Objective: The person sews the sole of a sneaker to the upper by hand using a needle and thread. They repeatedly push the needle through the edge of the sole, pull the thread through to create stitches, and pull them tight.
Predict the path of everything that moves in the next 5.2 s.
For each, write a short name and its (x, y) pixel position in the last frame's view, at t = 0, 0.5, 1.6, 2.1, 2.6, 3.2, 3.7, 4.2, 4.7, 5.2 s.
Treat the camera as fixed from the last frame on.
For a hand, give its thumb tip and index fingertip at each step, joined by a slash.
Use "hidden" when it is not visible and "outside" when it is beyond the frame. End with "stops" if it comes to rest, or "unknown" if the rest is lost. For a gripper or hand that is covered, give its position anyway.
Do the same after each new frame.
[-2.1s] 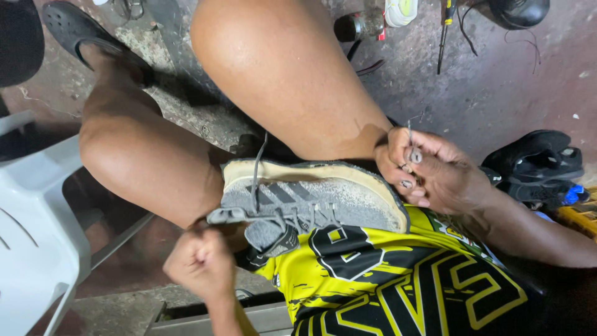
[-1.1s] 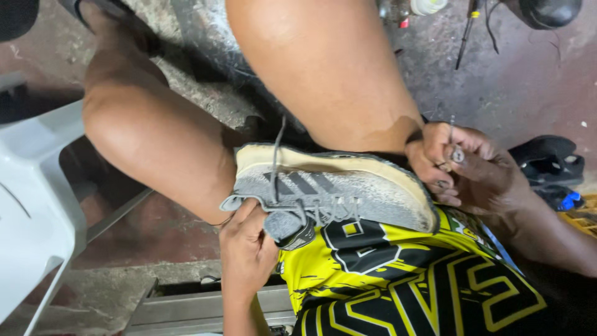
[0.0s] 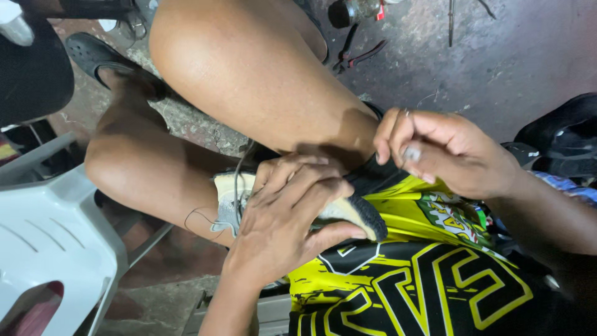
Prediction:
gray sneaker with cream sole: (298, 205) (293, 214) (287, 208) (289, 203) (281, 194) (274, 181) (274, 179) (276, 188) (294, 180) (277, 180)
stitching awl: (407, 135) (418, 120) (381, 218) (383, 211) (367, 196) hidden hidden hidden hidden hidden
left hand: (360, 236)/(344, 186) (338, 271)/(303, 238) (344, 256)/(311, 223) (348, 245)/(316, 212) (347, 218)/(323, 182) (346, 191)/(324, 145) (347, 189)/(326, 144) (322, 209)/(278, 167) (253, 208)/(243, 206) (279, 245)/(282, 199)
right hand: (407, 144)/(403, 159) (418, 126)/(401, 117) (396, 226)/(362, 216) (396, 218)/(365, 206) (428, 218)/(369, 189) (411, 192)/(369, 170) (400, 172)/(369, 159) (406, 176)/(374, 158) (403, 176)/(379, 163) (417, 175)/(379, 166)

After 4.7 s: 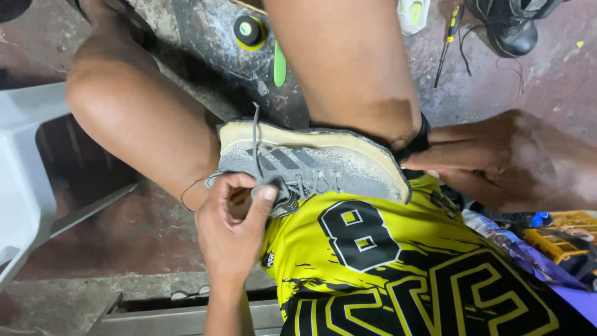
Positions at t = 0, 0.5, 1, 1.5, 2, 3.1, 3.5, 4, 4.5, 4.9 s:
gray sneaker with cream sole: (310, 168) (303, 160) (304, 159) (301, 158) (301, 155) (300, 152) (307, 154) (322, 158) stops
stitching awl: hidden hidden hidden hidden hidden hidden hidden (480, 146) (477, 150) (487, 158)
black thread: (189, 194) (189, 194) (189, 194) (189, 194) (189, 194) (189, 194) (189, 194) (215, 205) (207, 203) (219, 192)
left hand: (270, 186)/(254, 184) (309, 225)/(309, 180) (342, 189)/(369, 174) (357, 191)/(367, 176) (357, 195)/(373, 176) (359, 182)/(369, 174) (343, 194)/(341, 167) (253, 207)/(241, 201) (259, 198)/(241, 189) (216, 195)/(227, 193)
right hand: (434, 174)/(410, 160) (441, 177)/(407, 164) (450, 189)/(393, 169) (436, 195)/(394, 176) (425, 194)/(393, 174) (397, 195)/(388, 170) (442, 179)/(423, 159) (456, 157)/(450, 157) (477, 148)/(463, 148) (463, 163)/(449, 155)

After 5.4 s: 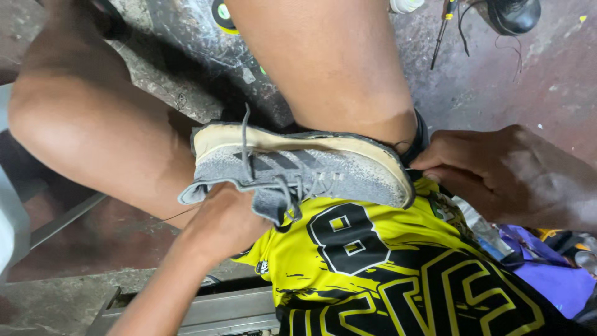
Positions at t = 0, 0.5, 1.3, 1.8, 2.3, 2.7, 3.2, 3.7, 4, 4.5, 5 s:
gray sneaker with cream sole: (300, 171) (295, 177) (295, 174) (290, 173) (292, 176) (294, 177) (288, 177) (289, 174) (290, 174) (288, 179) (297, 179)
stitching awl: (420, 171) (403, 174) hidden hidden hidden (417, 170) (417, 165) (399, 151) hidden hidden hidden
black thread: (177, 217) (174, 219) (173, 222) (168, 219) (168, 217) (170, 219) (169, 219) (170, 223) (167, 219) (184, 215) (220, 206)
left hand: (266, 214)/(267, 210) (282, 206)/(293, 198) (287, 208)/(300, 194) (288, 208)/(300, 192) (280, 216)/(286, 192) (274, 211)/(273, 193) (272, 216)/(276, 191) (265, 216)/(270, 193) (272, 211)/(275, 192) (260, 214)/(266, 203) (419, 209)/(387, 144)
right hand: (432, 177)/(418, 163) (446, 188)/(416, 159) (433, 190)/(408, 172) (418, 175)/(414, 173) (412, 188)/(423, 171) (405, 191)/(438, 170) (421, 184)/(450, 171) (446, 166)/(405, 139) (402, 169)/(421, 157) (413, 171)/(423, 168) (447, 174)/(421, 164)

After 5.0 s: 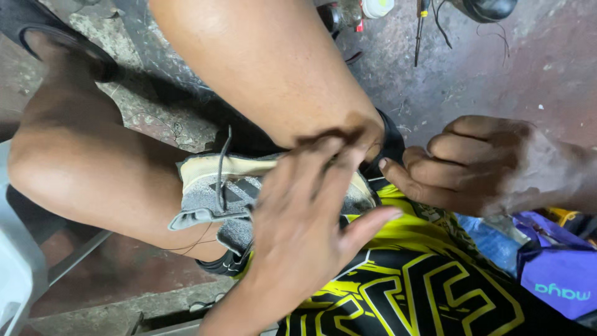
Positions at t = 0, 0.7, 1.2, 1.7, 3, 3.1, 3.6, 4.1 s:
gray sneaker with cream sole: (272, 194) (267, 181) (267, 184) (278, 182) (282, 181) (281, 182) (287, 180) (283, 177)
stitching awl: hidden hidden (396, 163) (390, 172) (419, 145) (436, 135) (432, 119) (400, 153)
black thread: (188, 245) (188, 245) (175, 236) (200, 231) (394, 176) (411, 169) (395, 146) (376, 170)
left hand: (388, 214)/(348, 154) (394, 205)/(365, 147) (396, 205)/(358, 151) (400, 210)/(365, 153) (396, 210)/(361, 155) (397, 211)/(360, 157) (353, 187)/(357, 136) (350, 178)/(355, 137)
right hand: (424, 171)/(394, 166) (406, 184)/(394, 171) (405, 186)/(429, 159) (399, 183)/(401, 193) (400, 172)/(398, 176) (416, 163)/(413, 167) (420, 139)/(400, 136) (379, 175)/(373, 171)

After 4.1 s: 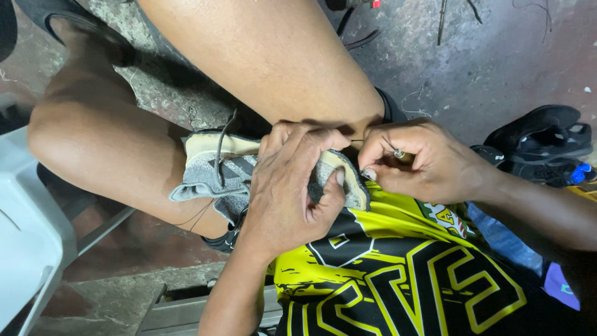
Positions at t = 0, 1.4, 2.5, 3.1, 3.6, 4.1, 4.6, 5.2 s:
gray sneaker with cream sole: (271, 175) (276, 177) (277, 180) (277, 177) (278, 176) (284, 173) (281, 177) (280, 177)
stitching awl: (397, 152) (432, 119) (417, 121) (413, 138) (402, 151) (404, 157) (399, 161) (395, 181)
black thread: (362, 170) (391, 155) (392, 156) (367, 159) (365, 168) (371, 158) (364, 174) (349, 193)
left hand: (338, 177)/(341, 137) (375, 171)/(367, 157) (373, 167)/(365, 156) (365, 163)/(359, 150) (356, 167)/(354, 160) (317, 193)/(312, 151) (363, 175)/(356, 166) (322, 196)/(327, 208)
right hand: (375, 174)/(369, 170) (423, 146)/(406, 147) (423, 134)/(408, 146) (374, 168)/(381, 159) (376, 171)/(375, 157) (368, 172)/(366, 169) (368, 178)/(371, 168) (359, 222)/(377, 195)

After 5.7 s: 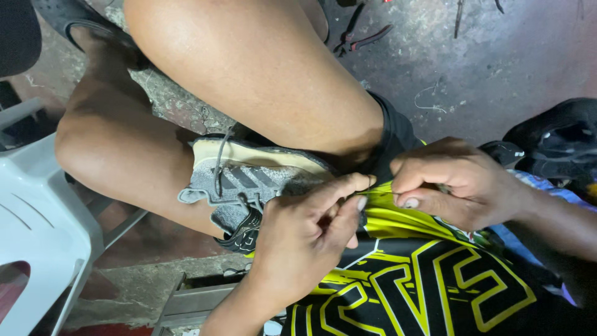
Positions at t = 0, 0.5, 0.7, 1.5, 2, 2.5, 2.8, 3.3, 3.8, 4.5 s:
stitching awl: (403, 185) (412, 183) (397, 169) (423, 170) (402, 170) (395, 148) (399, 157) (405, 171) (411, 187) (388, 166)
black thread: (378, 192) (352, 207) (357, 210) (366, 185) (367, 212) (352, 184) (352, 170) (360, 194) (383, 189) (370, 158)
left hand: (360, 204)/(364, 186) (382, 223)/(344, 192) (384, 229)/(347, 190) (356, 195)/(360, 190) (375, 225)/(329, 229) (375, 235)/(361, 179) (372, 217)/(351, 177) (366, 214)/(347, 178) (322, 227)/(318, 207) (244, 217)/(247, 205)
right hand: (399, 203)/(401, 197) (369, 215)/(360, 188) (359, 204)/(360, 187) (389, 189)/(392, 186) (362, 192)/(347, 185) (357, 164)/(353, 160) (359, 164)/(358, 157) (394, 187)/(378, 166) (402, 214)/(379, 154) (359, 206)/(351, 143)

